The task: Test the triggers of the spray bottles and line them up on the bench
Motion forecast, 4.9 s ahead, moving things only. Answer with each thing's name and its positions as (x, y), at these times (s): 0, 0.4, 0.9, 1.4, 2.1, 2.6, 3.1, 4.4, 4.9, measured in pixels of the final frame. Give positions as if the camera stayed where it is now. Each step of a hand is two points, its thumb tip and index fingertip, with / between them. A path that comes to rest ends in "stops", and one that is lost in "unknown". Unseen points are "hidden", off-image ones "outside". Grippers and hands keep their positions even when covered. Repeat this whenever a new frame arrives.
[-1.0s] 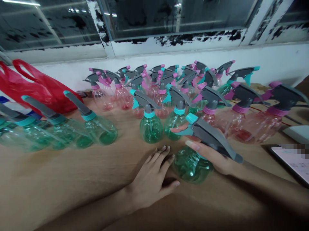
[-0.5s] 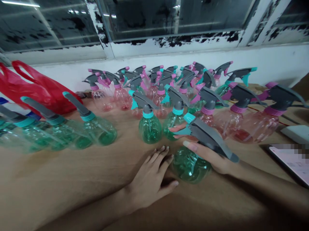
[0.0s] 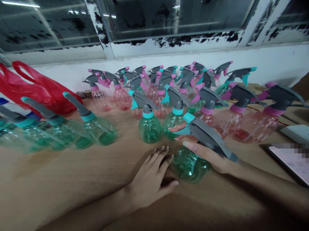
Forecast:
green spray bottle with grey and teal trigger: (192, 158) (192, 159) (192, 159) (192, 159) (192, 162) (192, 159) (177, 161) (125, 130) (125, 127)
left hand: (176, 184)/(173, 158) (177, 183)/(173, 158) (177, 183)/(173, 157) (177, 183)/(173, 158) (178, 185)/(172, 158) (178, 183)/(173, 157) (152, 183)/(151, 163) (130, 168)/(133, 157) (155, 131)/(140, 118)
right hand: (184, 145)/(174, 130) (184, 144)/(177, 133) (185, 144)/(177, 133) (185, 147)/(178, 133) (183, 151)/(174, 137) (196, 164)/(189, 148) (173, 176)/(179, 157) (123, 148)/(128, 125) (182, 173)/(181, 165)

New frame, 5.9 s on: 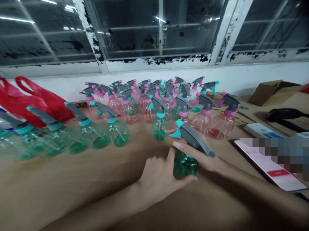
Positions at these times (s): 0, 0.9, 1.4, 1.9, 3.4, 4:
green spray bottle with grey and teal trigger: (186, 161) (175, 147) stops
left hand: (195, 178)/(172, 149) (163, 177)/(160, 155) stops
right hand: (174, 145)/(170, 135) (167, 132)/(160, 127) unknown

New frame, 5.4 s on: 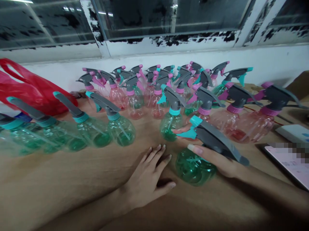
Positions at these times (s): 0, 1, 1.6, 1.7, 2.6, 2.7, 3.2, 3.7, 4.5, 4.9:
right hand: (187, 148)/(175, 134) (187, 148)/(175, 130) (187, 148)/(175, 126) (187, 148)/(176, 125) (186, 148)/(175, 127) (186, 148)/(175, 128) (187, 148)/(175, 128) (187, 148)/(174, 130) (188, 149)/(175, 129) (188, 144)/(181, 145)

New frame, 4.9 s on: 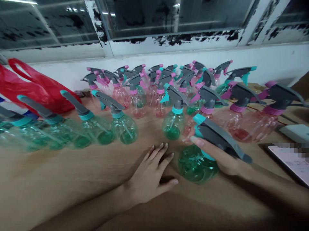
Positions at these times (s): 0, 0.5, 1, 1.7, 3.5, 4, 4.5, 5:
green spray bottle with grey and teal trigger: (199, 160) (200, 161) (199, 161) (199, 161) hidden (197, 161) (168, 141) (148, 127)
right hand: (191, 141)/(184, 143) (192, 145)/(177, 132) (193, 146)/(177, 131) (192, 146)/(178, 129) unknown

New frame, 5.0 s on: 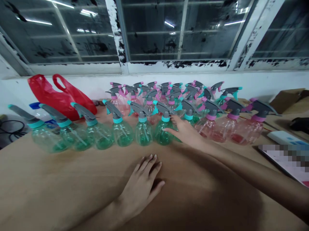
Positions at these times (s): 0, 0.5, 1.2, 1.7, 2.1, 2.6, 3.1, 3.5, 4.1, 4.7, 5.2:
green spray bottle with grey and teal trigger: (187, 123) (187, 123) (185, 126) (193, 138) (213, 162) (225, 160) (220, 149) stops
left hand: (164, 182)/(162, 164) (163, 178)/(163, 163) (167, 161)/(170, 152) (187, 156)/(181, 137) (218, 180)/(203, 145) (227, 185)/(209, 148) (192, 175)/(189, 144) (191, 176)/(189, 147) (193, 176)/(191, 150) (195, 175)/(191, 155) (195, 175)/(192, 155)
right hand: (165, 129)/(168, 119) (179, 136)/(178, 123) (185, 124)/(191, 116) (193, 139)/(200, 132) (218, 163)/(213, 136) (220, 144)/(212, 132) (209, 134)/(206, 128) (208, 133)/(204, 128) unknown

